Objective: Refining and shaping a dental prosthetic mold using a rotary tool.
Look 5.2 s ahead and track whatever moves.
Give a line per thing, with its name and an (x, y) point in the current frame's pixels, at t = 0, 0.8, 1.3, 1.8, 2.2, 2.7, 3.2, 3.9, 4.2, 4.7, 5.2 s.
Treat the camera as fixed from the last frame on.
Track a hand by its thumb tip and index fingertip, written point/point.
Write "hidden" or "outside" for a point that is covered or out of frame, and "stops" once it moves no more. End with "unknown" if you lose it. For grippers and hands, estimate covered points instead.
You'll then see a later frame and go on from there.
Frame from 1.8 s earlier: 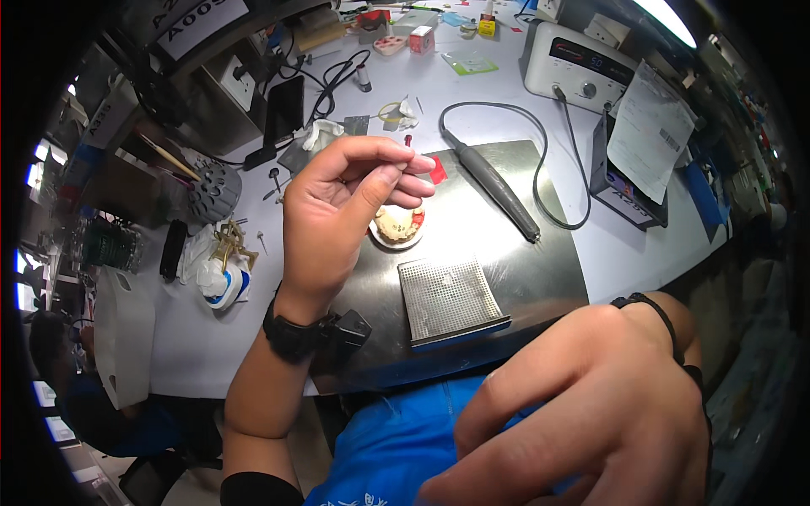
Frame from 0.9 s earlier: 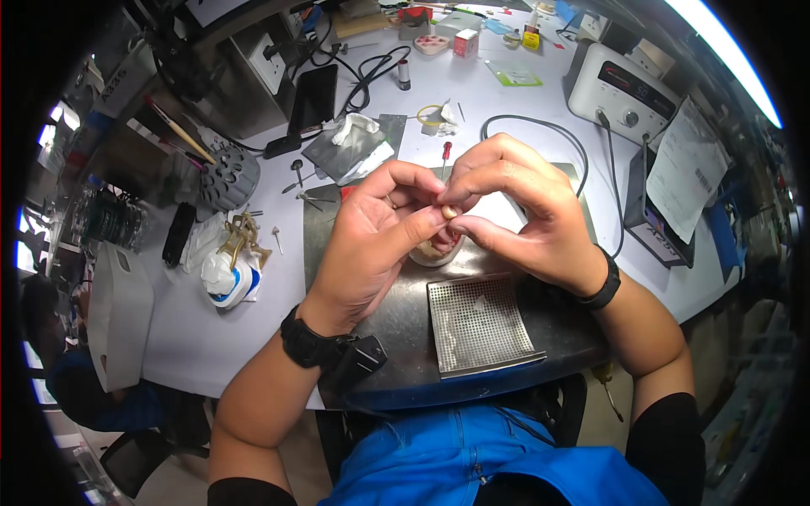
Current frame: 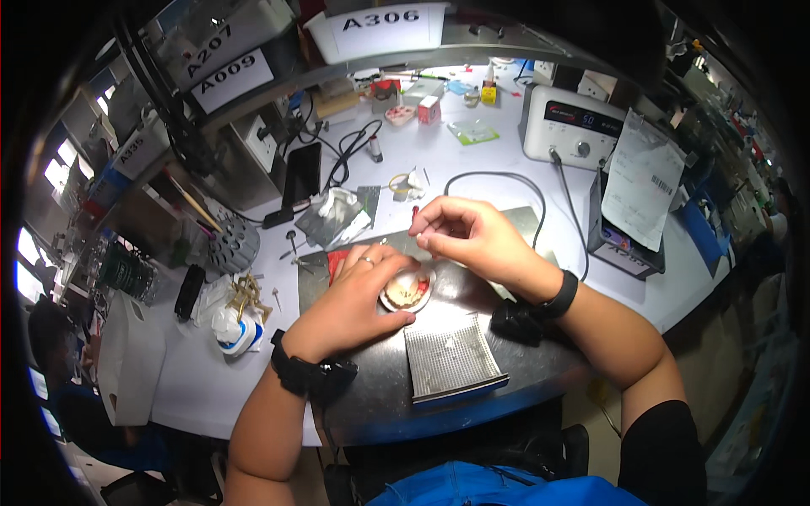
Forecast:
white plaster dental model: (406, 290) (385, 248) (377, 243) (380, 248) (385, 252) (386, 252) (399, 261) (412, 271) (412, 272) (412, 277) (416, 286)
small ivory dental crown: hidden (422, 217) (424, 216) (413, 241) (407, 250) (406, 256) (409, 253) (415, 260) (417, 262) (422, 268) (420, 277)
left hand: (408, 317)/(413, 269) (376, 259)/(368, 210) (337, 229)/(374, 207) (342, 225)/(379, 203) (350, 225)/(385, 208) (353, 227)/(387, 210) (337, 236)/(408, 229) unknown
right hand: (423, 240)/(416, 233) (431, 221)/(419, 215) (437, 218)/(421, 210) (423, 247)/(411, 238) (415, 256)/(405, 243) (414, 257)/(404, 246) (415, 287)/(415, 238) (427, 296)/(436, 262) (426, 291)/(437, 264) (422, 301)/(432, 268) (418, 317)/(415, 276)

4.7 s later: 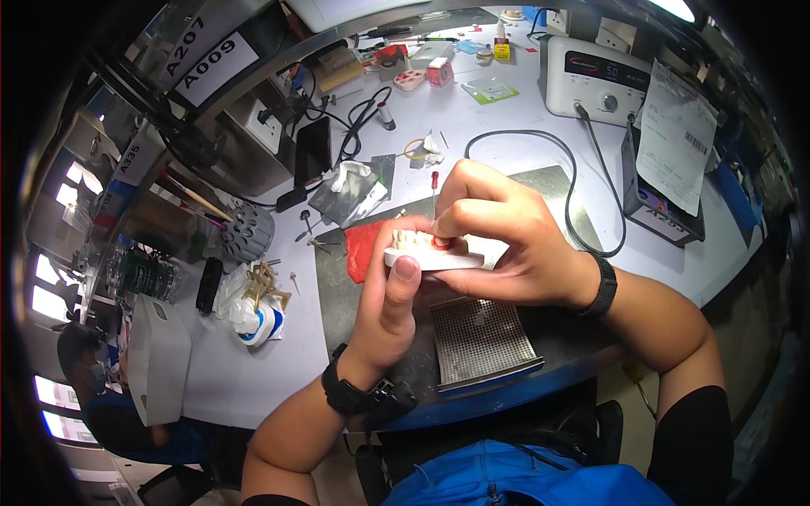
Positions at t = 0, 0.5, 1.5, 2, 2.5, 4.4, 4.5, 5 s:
white plaster dental model: (432, 252) (437, 262) (435, 295) (438, 298) (444, 300) (398, 265) (398, 267) (407, 252)
small ivory dental crown: (442, 240) (439, 252) (441, 283) (443, 288) (444, 288) hidden hidden hidden
left hand: (404, 254)/(434, 224) (411, 283)/(423, 235) (411, 337)/(422, 262) (406, 336)/(423, 269) (410, 333)/(435, 273) (389, 280)/(400, 227) (391, 282)/(401, 227) (404, 270)/(413, 218)
right hand: (445, 278)/(453, 241) (441, 296)/(434, 252) (445, 336)/(449, 270) (441, 337)/(454, 270) (439, 340)/(455, 272) (429, 298)/(436, 281) (428, 299)/(435, 283) (433, 290)/(444, 279)

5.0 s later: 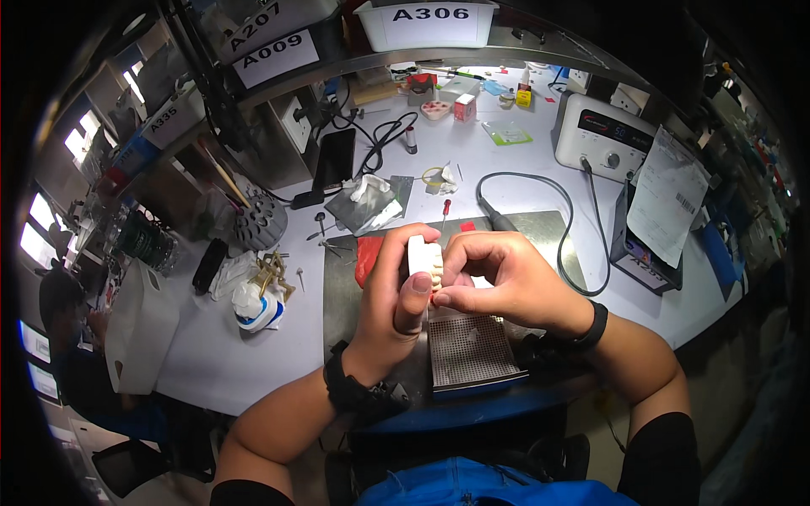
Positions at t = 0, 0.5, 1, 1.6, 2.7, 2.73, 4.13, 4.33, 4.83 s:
white plaster dental model: (425, 263) (428, 264) (412, 263) (427, 258) (442, 251) stops
small ivory dental crown: hidden hidden hidden hidden (433, 257) (434, 257) hidden (428, 249) (450, 258)
gray corded rotary handpiece: (502, 224) (502, 224) (502, 224) (502, 224) (502, 224) (502, 224) (522, 200) (561, 203) (589, 247)
left hand: (424, 277)/(430, 236) (421, 262)/(435, 230) (397, 240)/(426, 225) (443, 272)/(421, 232) (426, 263)/(421, 243) (426, 263)/(420, 245) (414, 260)/(413, 244) (419, 259)/(418, 237) (432, 261)/(439, 244)
right hand: (442, 300)/(452, 292) (444, 297)/(453, 286) (452, 277)/(468, 265) (463, 248)/(472, 229) (481, 225)/(493, 202) (486, 222)/(499, 207) (528, 190)/(482, 203) (515, 216)/(499, 211) (532, 263)/(520, 239)

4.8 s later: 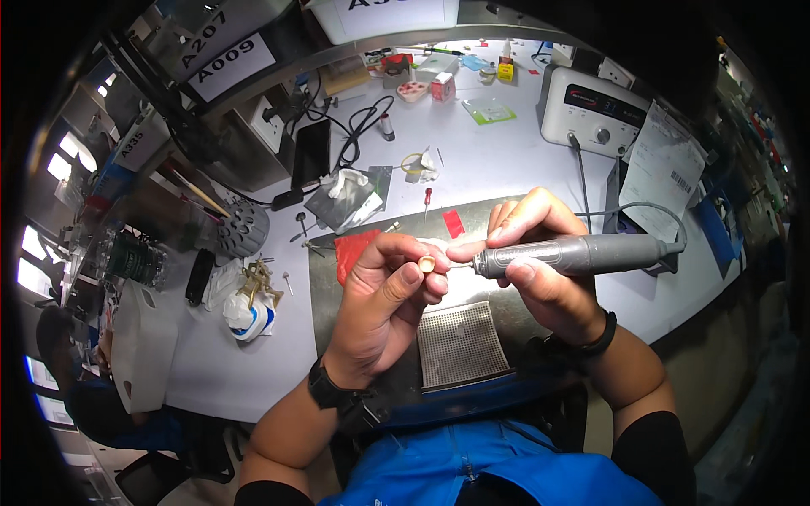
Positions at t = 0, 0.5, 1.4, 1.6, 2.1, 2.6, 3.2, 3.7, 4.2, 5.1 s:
small ivory dental crown: (427, 264) (430, 273) (428, 273) (430, 276) stops
gray corded rotary handpiece: (572, 256) (558, 284) (564, 286) (561, 282) (558, 283) (558, 281) (562, 283) (560, 278) (562, 274) (569, 287)
left hand: (409, 269)/(415, 250) (407, 265)/(427, 260) (412, 279)/(426, 258) (414, 280)/(426, 262) (416, 280)/(428, 268) (421, 285)/(427, 272) (412, 284)/(414, 275) (415, 283)/(414, 269) (421, 283)/(416, 265) (425, 287)/(420, 270)
right hand: (511, 270)/(499, 240) (478, 299)/(478, 259) (494, 289)/(497, 260) (492, 286)/(495, 261) (479, 287)/(486, 262) (480, 288)/(490, 266) (475, 298)/(477, 274) (466, 288)/(465, 268) (475, 284)/(472, 267) (481, 294)/(482, 273)

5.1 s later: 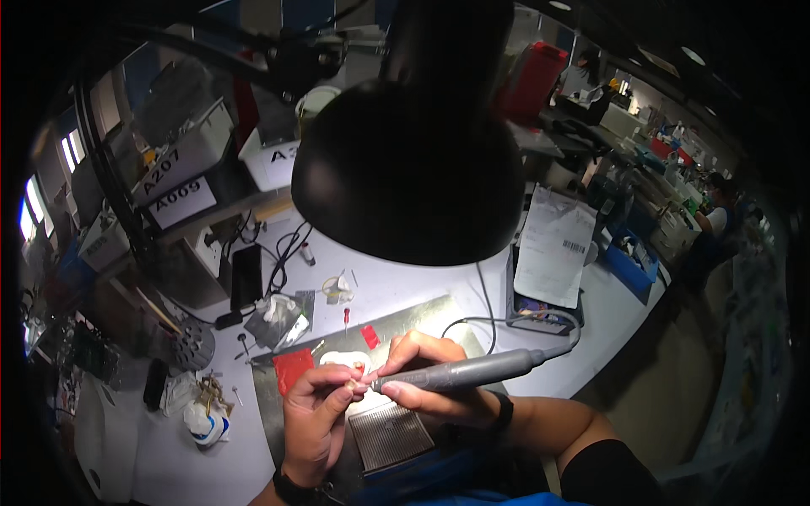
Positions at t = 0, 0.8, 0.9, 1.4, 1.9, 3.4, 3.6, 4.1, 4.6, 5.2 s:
gray corded rotary handpiece: (461, 373) (453, 377) (451, 378) (451, 379) (451, 379) (451, 380) stops
left hand: (350, 392)/(344, 379) (360, 395)/(353, 379) (360, 396)/(353, 380) (363, 401)/(357, 385) (363, 403)/(358, 389) (364, 405)/(356, 391) (364, 405)/(356, 391) (359, 402)/(355, 387) (357, 399)/(351, 382) (355, 398)/(349, 384)

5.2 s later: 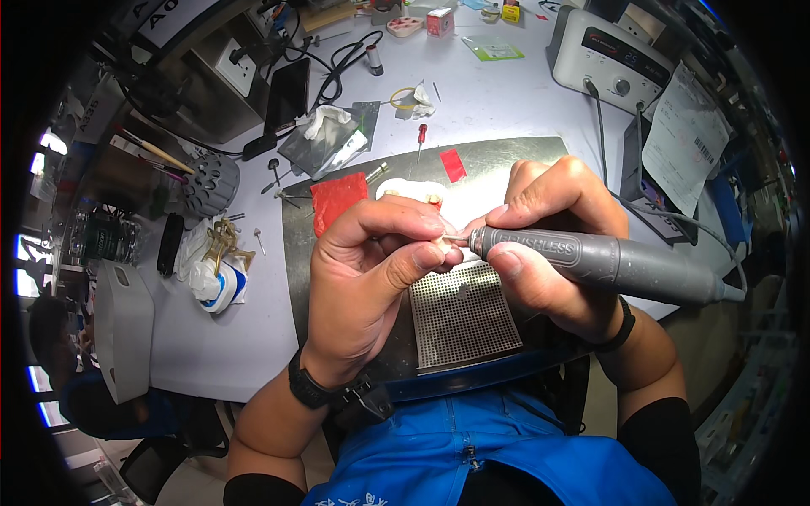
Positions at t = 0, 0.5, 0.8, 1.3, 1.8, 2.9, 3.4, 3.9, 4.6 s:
gray corded rotary handpiece: (595, 261) (597, 263) (596, 264) (599, 263) (600, 265) (599, 263) (599, 261) (598, 261) (612, 277)
right hand: (493, 264)/(511, 223) (493, 266)/(510, 222) (500, 265)/(513, 225) (506, 256)/(519, 225) (498, 263)/(513, 228) (499, 264)/(515, 228) (499, 264)/(515, 229) (502, 265)/(517, 225) (521, 280)/(527, 242)

